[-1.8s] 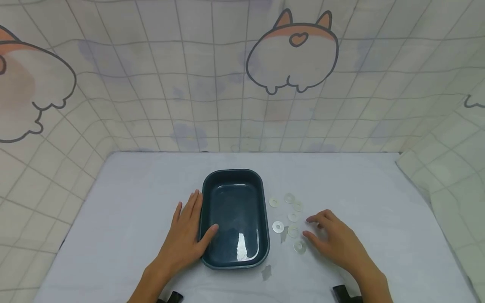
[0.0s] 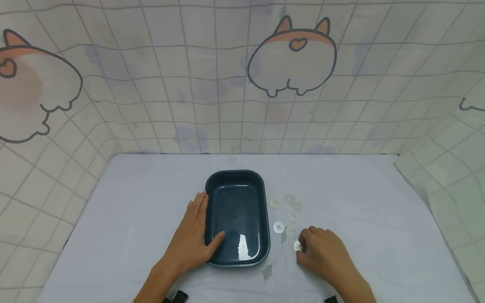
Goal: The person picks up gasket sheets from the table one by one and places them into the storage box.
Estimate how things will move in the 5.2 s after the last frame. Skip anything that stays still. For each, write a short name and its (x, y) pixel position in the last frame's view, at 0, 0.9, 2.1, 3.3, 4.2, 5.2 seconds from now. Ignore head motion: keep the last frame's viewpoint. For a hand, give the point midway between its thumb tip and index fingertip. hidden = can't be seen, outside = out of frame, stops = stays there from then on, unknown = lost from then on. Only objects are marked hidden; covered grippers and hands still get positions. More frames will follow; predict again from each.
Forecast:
round metal washer: (298, 246) (299, 245) (294, 237) (281, 215) (263, 205) (249, 201)
right hand: (299, 245) (298, 245) (290, 233) (277, 214) (261, 205) (247, 200)

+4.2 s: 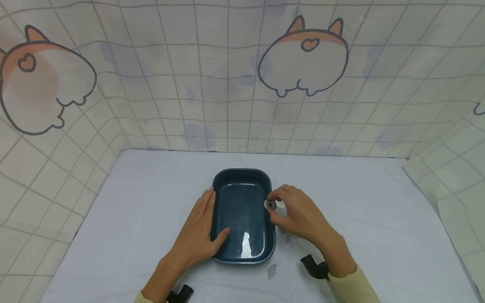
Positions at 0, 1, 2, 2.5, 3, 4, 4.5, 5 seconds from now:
round metal washer: (270, 205) (256, 199) (247, 196) (244, 194) (246, 201) stops
right hand: (268, 204) (254, 198) (247, 196) (243, 192) (246, 192) (281, 207) (288, 220) (290, 225)

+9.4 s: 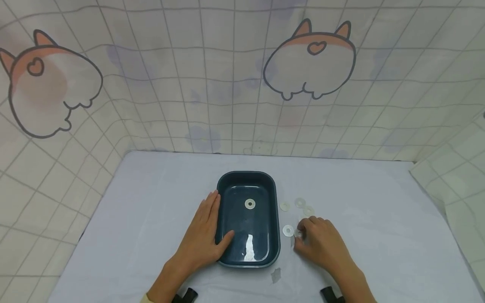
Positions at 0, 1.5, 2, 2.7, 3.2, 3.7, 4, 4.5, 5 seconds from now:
round metal washer: (299, 234) (293, 223) (290, 218) (283, 210) (273, 202) (267, 195) (263, 193) (263, 190) (259, 186)
right hand: (297, 232) (291, 221) (286, 215) (279, 208) (271, 201) (265, 195) (261, 193) (260, 189) (257, 185)

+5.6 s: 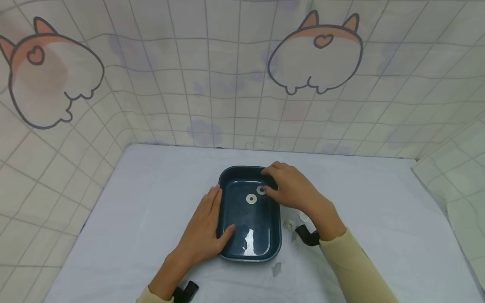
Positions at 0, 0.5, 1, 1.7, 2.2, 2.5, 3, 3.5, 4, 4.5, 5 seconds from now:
right hand: (262, 180) (273, 188) (279, 200) (283, 210) (286, 219) (285, 222) (287, 223) (289, 223) stops

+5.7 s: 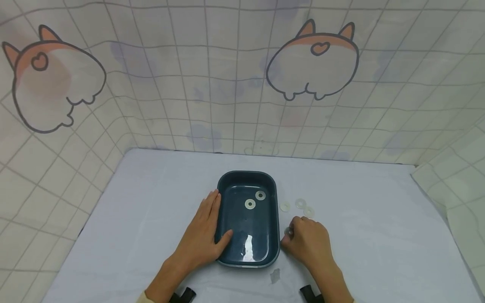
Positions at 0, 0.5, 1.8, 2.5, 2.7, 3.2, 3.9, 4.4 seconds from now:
round metal washer: (289, 231) (289, 233) (288, 232) (290, 228) (290, 225) (289, 221) (285, 212) (275, 205)
right hand: (288, 231) (289, 232) (287, 228) (288, 225) (288, 224) (286, 219) (282, 210) (273, 203)

